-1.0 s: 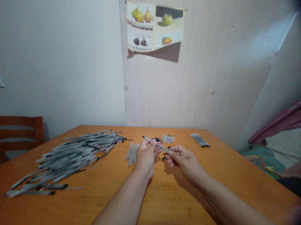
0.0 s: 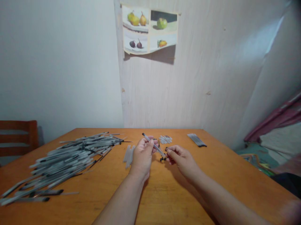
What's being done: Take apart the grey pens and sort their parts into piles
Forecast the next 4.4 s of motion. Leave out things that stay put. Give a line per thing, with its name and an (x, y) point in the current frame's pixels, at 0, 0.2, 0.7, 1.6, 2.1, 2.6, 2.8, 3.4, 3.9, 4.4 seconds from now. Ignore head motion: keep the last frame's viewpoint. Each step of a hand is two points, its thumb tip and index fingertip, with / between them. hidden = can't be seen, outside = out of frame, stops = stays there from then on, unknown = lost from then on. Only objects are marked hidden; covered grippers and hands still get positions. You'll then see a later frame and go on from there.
grey pen with black end: (154, 145) (155, 145) (165, 143) (169, 145) (182, 136) (194, 139) stops
left hand: (154, 140)/(153, 138) (155, 140)/(154, 138) (162, 149)/(166, 145) (153, 148)/(155, 137) (150, 147)/(150, 137) (149, 148)/(148, 141) (150, 149)/(149, 142) (154, 150)/(154, 145) (155, 149)/(154, 145) (157, 151)/(157, 147)
right hand: (168, 150)/(168, 155) (167, 151)/(168, 156) (173, 146)/(173, 153) (174, 149)/(177, 155) (188, 141)/(189, 145) (198, 143)/(198, 146) (198, 144)/(198, 147) (198, 145)/(198, 146) (206, 140)/(206, 141) (203, 140)/(208, 138)

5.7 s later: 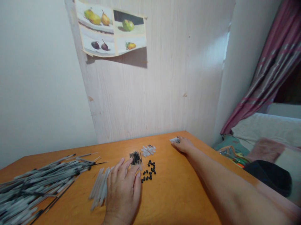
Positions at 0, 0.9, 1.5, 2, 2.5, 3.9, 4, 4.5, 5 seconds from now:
left hand: (137, 176)/(139, 167) (137, 176)/(139, 167) (137, 175)/(138, 167) (137, 176)/(138, 167) (138, 175)/(139, 167) (135, 172)/(135, 165) (133, 171)/(132, 164) (116, 164)/(116, 156) (83, 160)/(84, 155)
right hand: (173, 143)/(178, 138) (175, 143)/(180, 142) (188, 139)/(188, 139) unknown

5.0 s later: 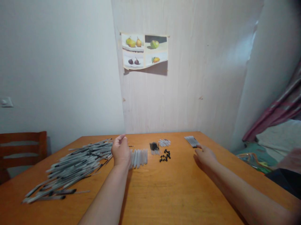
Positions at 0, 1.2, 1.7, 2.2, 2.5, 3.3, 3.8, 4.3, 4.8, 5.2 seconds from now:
translucent grey pen barrel: (146, 156) (146, 156) (146, 156) (146, 156) (146, 156) (147, 157) (147, 156) (149, 156) (151, 149) (152, 149)
left hand: (126, 138)/(125, 135) (127, 143)/(127, 142) (127, 143)/(127, 141) (128, 143)/(128, 141) (128, 143)/(129, 142) (129, 143)/(130, 141) (130, 143)/(131, 142) (131, 143)/(133, 142) (144, 149)/(145, 143) (153, 154)/(157, 154)
right hand: (198, 151)/(196, 147) (151, 157)/(151, 158) (150, 157)/(151, 156) (151, 157)/(152, 157) (151, 157)/(153, 157) (151, 158)/(153, 158) (152, 159)/(154, 158) (152, 162)/(155, 161) (157, 151)/(158, 153) (155, 149)/(157, 151)

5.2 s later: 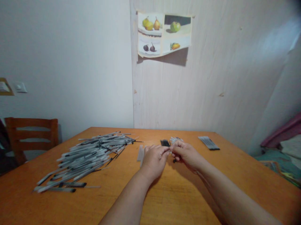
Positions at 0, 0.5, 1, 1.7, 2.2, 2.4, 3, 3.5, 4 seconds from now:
translucent grey pen barrel: (168, 148) (163, 148) (155, 147) (151, 147) (152, 148) (152, 148) (159, 151) (168, 157) (171, 156)
thin black ink refill: hidden hidden hidden hidden (170, 147) (171, 141) (185, 139) (190, 138) (188, 141)
left hand: (169, 153)/(172, 153) (164, 148)/(166, 150) (156, 143)/(158, 144) (152, 142)/(154, 142) (152, 141)/(154, 142) (153, 141)/(155, 142) (160, 144)/(161, 146) (171, 154)/(172, 156) (174, 157)/(173, 162)
right hand: (171, 148)/(173, 150) (182, 142)/(183, 146) (179, 148)/(180, 150) (173, 150)/(174, 150) (172, 149)/(173, 149) (174, 145)/(175, 146) (188, 141)/(186, 140) (201, 131)/(198, 130) (198, 132)/(195, 131)

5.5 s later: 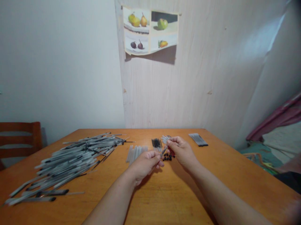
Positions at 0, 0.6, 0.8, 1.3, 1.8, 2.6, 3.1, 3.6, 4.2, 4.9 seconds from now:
translucent grey pen barrel: (160, 156) (155, 163) (155, 161) (156, 160) (155, 159) (155, 159) (157, 160) (160, 160) stops
thin black ink refill: (165, 150) (160, 154) hidden hidden hidden hidden hidden hidden hidden hidden
small black pen end plug: hidden hidden hidden hidden hidden (172, 158) (170, 149) (169, 148) stops
left hand: (163, 157)/(162, 160) (162, 155)/(160, 159) (162, 153)/(161, 156) (161, 154)/(161, 156) (158, 153)/(160, 155) (159, 154)/(161, 155) (162, 157)/(162, 160) (164, 159)/(163, 162) stops
right hand: (167, 140)/(169, 143) (165, 145)/(163, 151) (163, 148)/(158, 146) (167, 145)/(162, 140) (175, 158)/(173, 159) (176, 164)/(175, 164) (170, 152)/(173, 151) (170, 147)/(171, 146) (169, 149)/(170, 148) (169, 148)/(169, 148)

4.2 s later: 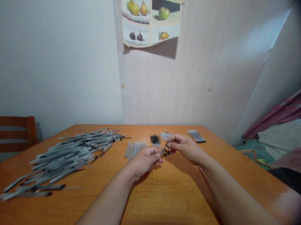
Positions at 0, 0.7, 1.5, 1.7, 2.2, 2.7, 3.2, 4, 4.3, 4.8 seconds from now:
right hand: (168, 145)/(168, 144) (168, 144)/(167, 144) (167, 145)/(168, 147) (166, 145)/(169, 147) (165, 144)/(169, 148) (167, 142)/(164, 143) (164, 142)/(171, 150) (166, 142)/(167, 146) (165, 142)/(171, 149) (165, 142)/(174, 152)

